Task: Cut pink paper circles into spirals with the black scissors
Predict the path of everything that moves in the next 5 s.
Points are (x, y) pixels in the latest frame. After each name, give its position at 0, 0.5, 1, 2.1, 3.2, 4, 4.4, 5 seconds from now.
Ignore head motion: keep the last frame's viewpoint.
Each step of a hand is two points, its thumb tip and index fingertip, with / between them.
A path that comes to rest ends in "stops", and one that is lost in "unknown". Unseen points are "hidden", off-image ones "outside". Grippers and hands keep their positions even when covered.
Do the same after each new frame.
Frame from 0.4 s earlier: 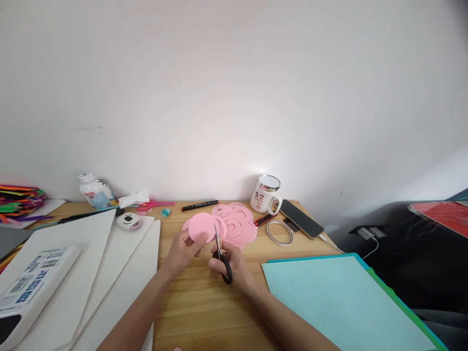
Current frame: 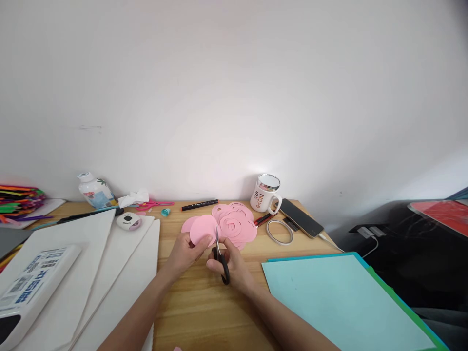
left hand: (211, 237)/(198, 253) (210, 236)/(199, 252) (208, 231)/(203, 249) (210, 234)/(199, 251) (211, 237)/(201, 248) (214, 239)/(204, 248) (212, 236)/(204, 245) (213, 235)/(209, 242)
right hand: (205, 266)/(215, 247) (206, 262)/(214, 248) (205, 260)/(213, 248) (206, 260)/(214, 245) (206, 258)/(214, 242) (207, 259)/(215, 241) (208, 256)/(216, 241) (204, 258)/(213, 244)

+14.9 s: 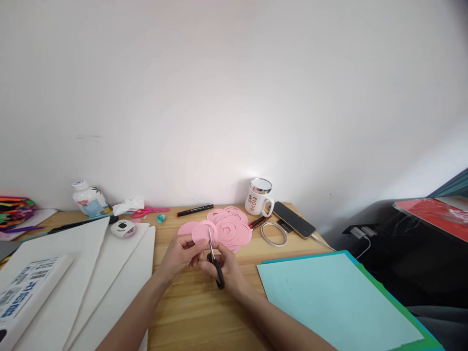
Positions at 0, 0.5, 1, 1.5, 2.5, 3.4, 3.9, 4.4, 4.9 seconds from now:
left hand: (210, 242)/(201, 256) (207, 239)/(201, 252) (207, 241)/(200, 254) (206, 239)/(199, 253) (210, 240)/(203, 258) (199, 232)/(195, 248) (208, 238)/(201, 256) (206, 237)/(198, 255) (198, 231)/(196, 247)
right hand: (197, 268)/(205, 253) (198, 267)/(206, 252) (199, 268)/(206, 251) (200, 264)/(205, 250) (198, 270)/(205, 261) stops

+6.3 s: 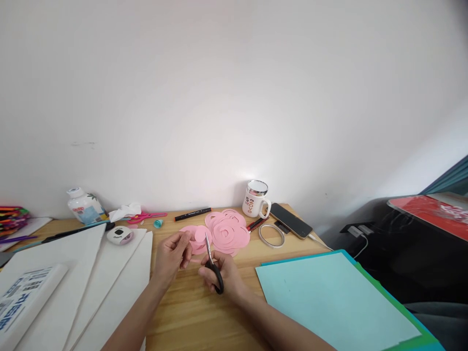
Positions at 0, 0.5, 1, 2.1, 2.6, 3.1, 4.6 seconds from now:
black-handled scissors: (211, 264) (211, 265) (210, 265) (226, 251) (232, 247) (246, 240) (233, 240)
pink paper circle with spiral cut: (200, 238) (201, 240) (199, 239) (196, 245) (207, 255) (227, 231) (226, 236)
small pink paper scrap: hidden hidden hidden (174, 229) (202, 242) (211, 307) (246, 345)
left hand: (193, 233)/(192, 246) (204, 241)/(198, 258) (197, 236)/(194, 251) (176, 228)/(176, 235) (203, 239)/(201, 250) (206, 255)/(202, 258) (192, 251)/(195, 251)
right hand: (195, 272)/(204, 266) (195, 276)/(202, 261) (195, 274)/(202, 265) (212, 245)/(217, 246) (217, 244)/(225, 240) (234, 232)/(241, 229) (225, 239)/(229, 233)

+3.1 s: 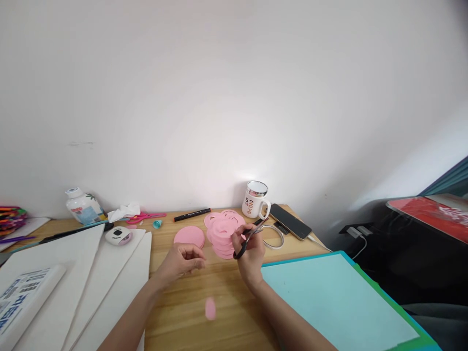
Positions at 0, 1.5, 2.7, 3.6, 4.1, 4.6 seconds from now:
black-handled scissors: (246, 242) (233, 241) (228, 246) (214, 265) stops
pink paper circle: (189, 237) (190, 240) (203, 238) (192, 237) stops
small pink paper scrap: (211, 309) (246, 348) stops
left hand: (205, 257)/(201, 260) (191, 252)/(195, 252) (208, 245)/(206, 264) (208, 246)/(207, 260) (208, 247)/(207, 262) (207, 248)/(203, 265)
right hand: (234, 234)/(241, 230) (225, 240)/(229, 234) (213, 250)/(219, 242) (201, 279)/(207, 262) (200, 277)/(208, 263) (201, 275)/(209, 262)

